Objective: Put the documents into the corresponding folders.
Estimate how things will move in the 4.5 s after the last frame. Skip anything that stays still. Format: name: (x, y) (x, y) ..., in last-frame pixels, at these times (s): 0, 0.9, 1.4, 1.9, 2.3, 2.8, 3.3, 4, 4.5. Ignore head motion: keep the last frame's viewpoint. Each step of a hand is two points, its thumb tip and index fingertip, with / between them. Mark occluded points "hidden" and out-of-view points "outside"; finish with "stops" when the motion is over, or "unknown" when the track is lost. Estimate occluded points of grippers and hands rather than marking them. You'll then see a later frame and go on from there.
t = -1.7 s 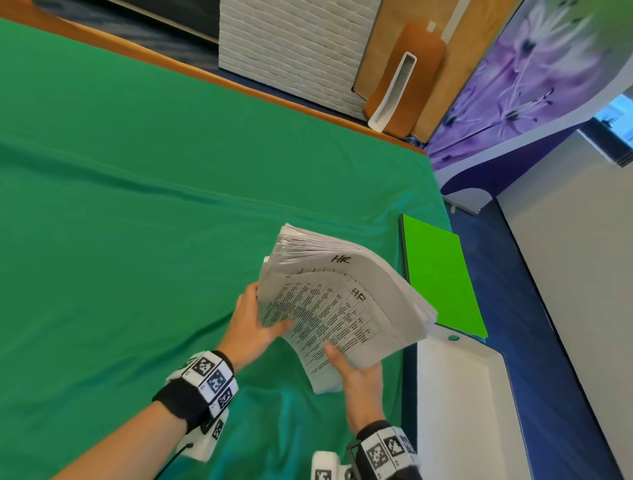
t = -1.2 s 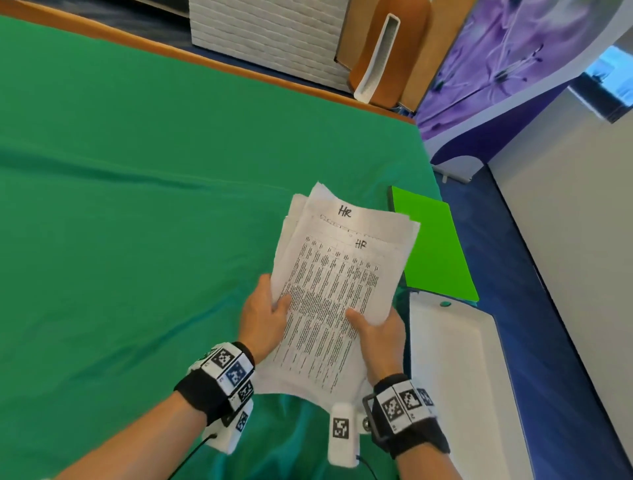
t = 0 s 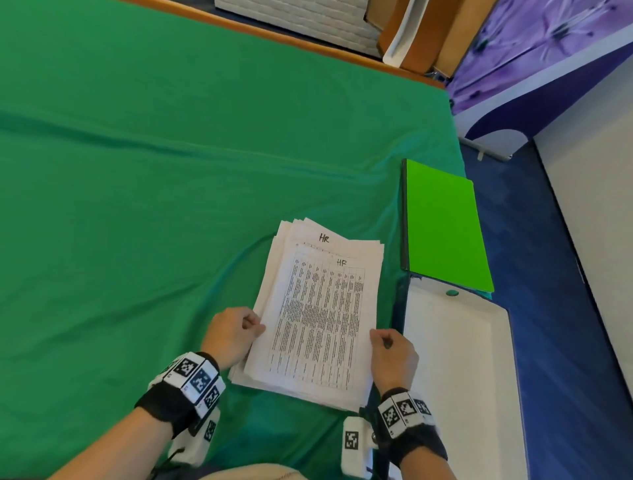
stack of printed papers: (316, 315) (312, 314) (315, 304) (306, 308) stops
left hand: (263, 325)/(260, 327) (307, 267)/(295, 249) (301, 285)/(288, 300) (290, 225)/(288, 205) (299, 229)/(295, 217) (312, 251)/(295, 272) (323, 274)/(310, 270) (297, 212)/(298, 219) (306, 231)/(314, 253)
right hand: (377, 331)/(374, 334) (346, 327)/(357, 315) (307, 308)/(325, 293) (369, 300)/(369, 274) (349, 305)/(350, 295) (345, 292)/(356, 285) (354, 308)/(353, 311) (361, 308)/(358, 290) (328, 297)/(338, 293)

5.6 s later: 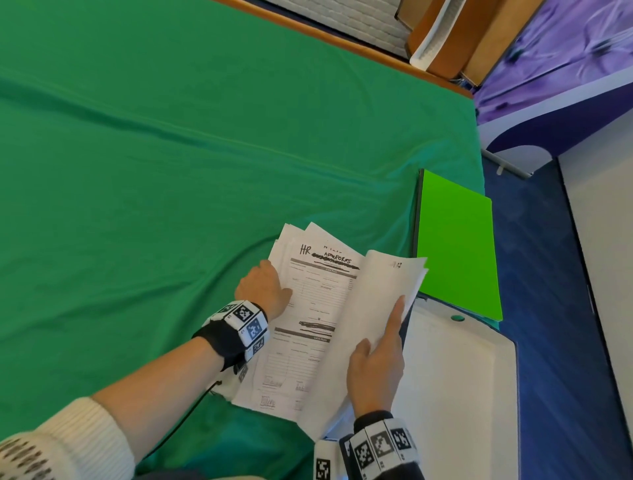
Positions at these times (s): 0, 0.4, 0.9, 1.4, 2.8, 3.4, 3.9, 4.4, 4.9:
stack of printed papers: (318, 327) (315, 327) (318, 324) (312, 326) (313, 320) (317, 324) (314, 325) (310, 325) (309, 342)
HR forms with black bars: (309, 322) (308, 319) (311, 319) (307, 322) (328, 326) (308, 311) (300, 303) (293, 305) (274, 226)
left hand: (289, 286)/(271, 278) (301, 272)/(284, 285) (319, 292)/(308, 300) (284, 316)/(278, 305) (326, 324)/(305, 326) (297, 308)/(304, 314) (285, 272)/(287, 281) (308, 276)/(287, 302) (230, 224)/(240, 224)
right hand: (369, 339)/(401, 299) (346, 327)/(345, 323) (324, 316)/(329, 317) (352, 322)/(344, 326) (329, 300)/(327, 315) (296, 324)/(322, 310) (338, 327)/(338, 343) (319, 312)/(313, 332) (345, 336)/(354, 308)

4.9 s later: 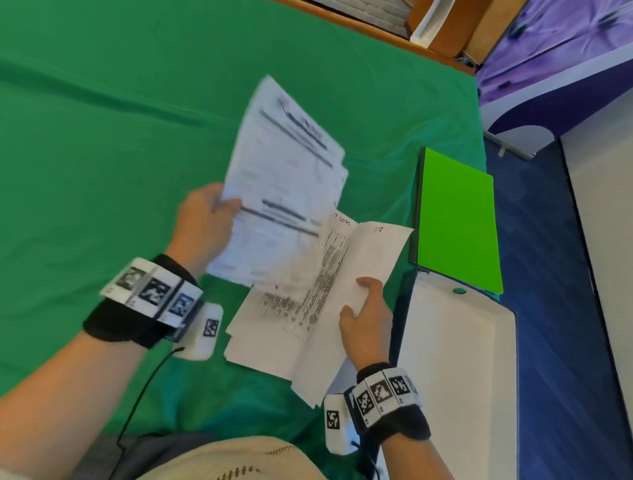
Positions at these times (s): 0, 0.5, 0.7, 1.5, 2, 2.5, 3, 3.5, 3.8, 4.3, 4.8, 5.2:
stack of printed papers: (316, 312) (300, 329) (311, 316) (317, 299) stops
HR forms with black bars: (280, 198) (334, 274) (341, 284) (328, 301) (345, 284) hidden hidden hidden hidden hidden hidden hidden
left hand: (238, 196)/(248, 197) (282, 268)/(292, 268) (293, 279)/(302, 273) (289, 253)/(286, 263) (342, 289)/(349, 284) (268, 277)/(255, 273) (275, 275)/(262, 281) (263, 277)/(278, 263) (307, 292)/(308, 292) (289, 266)/(276, 255) (333, 272)/(329, 285) (289, 256)/(275, 245)
right hand: (351, 305)/(359, 279) (361, 278)/(337, 279) (419, 271)/(373, 256) (369, 311)/(365, 306) (334, 274)/(341, 271) (368, 308)/(369, 279) (354, 313)/(348, 304) (343, 291)/(341, 288) (347, 268)/(333, 300) (347, 286)/(348, 297) (346, 268)/(329, 296) (350, 288)/(344, 302)

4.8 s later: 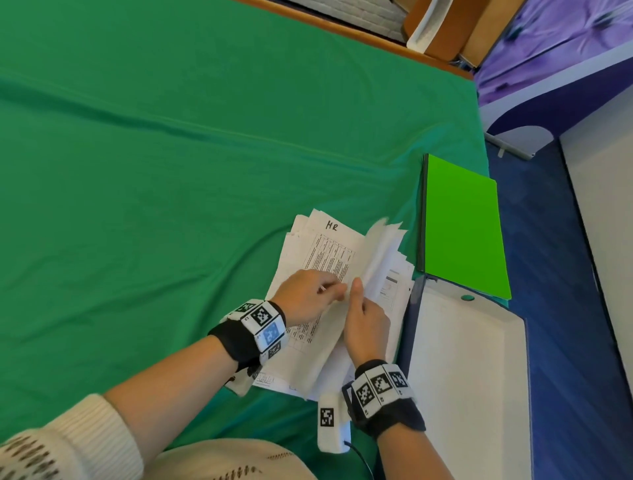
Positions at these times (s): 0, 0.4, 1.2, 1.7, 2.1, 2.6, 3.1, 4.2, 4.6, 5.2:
stack of printed papers: (331, 305) (330, 307) (331, 307) (330, 308) (330, 309) (328, 308) (329, 309) (321, 328) stops
HR forms with black bars: hidden hidden hidden hidden hidden hidden hidden (336, 313) (340, 318) (340, 358)
HR sheet with printed table: (315, 275) (315, 275) (314, 290) (310, 294) (314, 297) (314, 295) (319, 296) (277, 204) (275, 204) (274, 186)
left hand: (344, 286)/(340, 298) (298, 269)/(284, 258) (289, 310)/(288, 291) (292, 293)/(276, 293) (299, 300)/(283, 302) (318, 247)/(300, 225) (330, 300)/(335, 286) (240, 220)/(264, 207) (245, 226)/(267, 213) (240, 210)/(256, 196)
right hand: (357, 281)/(341, 309) (361, 301)/(356, 315) (360, 304)/(356, 312) (357, 302)/(355, 310) (355, 302)/(351, 308) (352, 300)/(347, 304) (351, 300)/(351, 300) (360, 297)/(378, 263) (363, 291)/(386, 254) (409, 314)/(405, 312)

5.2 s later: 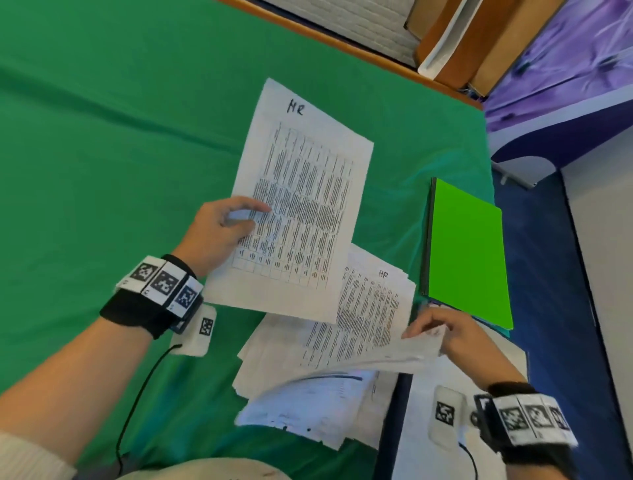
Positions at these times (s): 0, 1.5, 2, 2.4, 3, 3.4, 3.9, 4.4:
stack of printed papers: (326, 341) (337, 327) (333, 331) (334, 331) (335, 330) (336, 332) (332, 331) (327, 332)
left hand: (253, 223)/(269, 210) (315, 300)/(309, 295) (351, 304)/(349, 333) (306, 302)/(287, 293) (320, 299)/(313, 310) (339, 317)/(343, 309) (342, 313)/(332, 322) (302, 289)/(294, 262)
right hand: (414, 341)/(411, 338) (374, 326)/(396, 304) (352, 305)/(351, 327) (369, 317)/(365, 336) (373, 319)/(366, 331) (357, 311)/(361, 319) (364, 316)/(368, 295) (365, 326)/(407, 288)

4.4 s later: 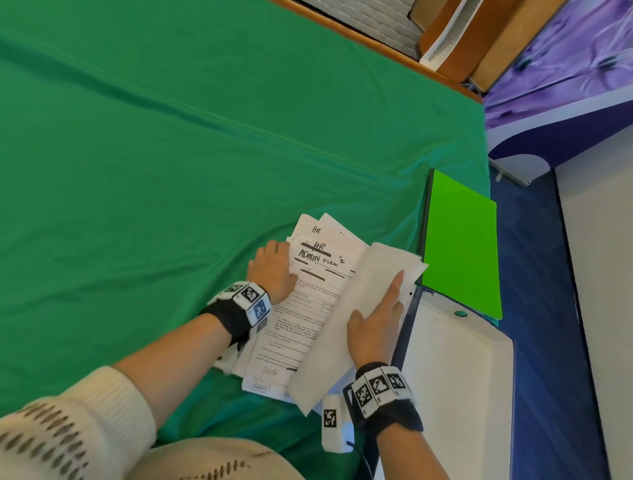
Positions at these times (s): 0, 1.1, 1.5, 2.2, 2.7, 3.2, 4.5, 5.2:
left hand: (298, 272)/(291, 245) (307, 265)/(317, 239) (313, 252)/(311, 251) (309, 288)/(309, 298) (301, 275)/(299, 288) (337, 279)/(346, 296) (300, 281)/(288, 295) (322, 285)/(317, 288)
right hand: (360, 310)/(402, 273) (366, 305)/(359, 295) (357, 302)/(357, 294) (324, 276)/(344, 287) (362, 288)/(367, 301) (343, 280)/(345, 298) (370, 297)/(373, 307) (365, 276)/(351, 292)

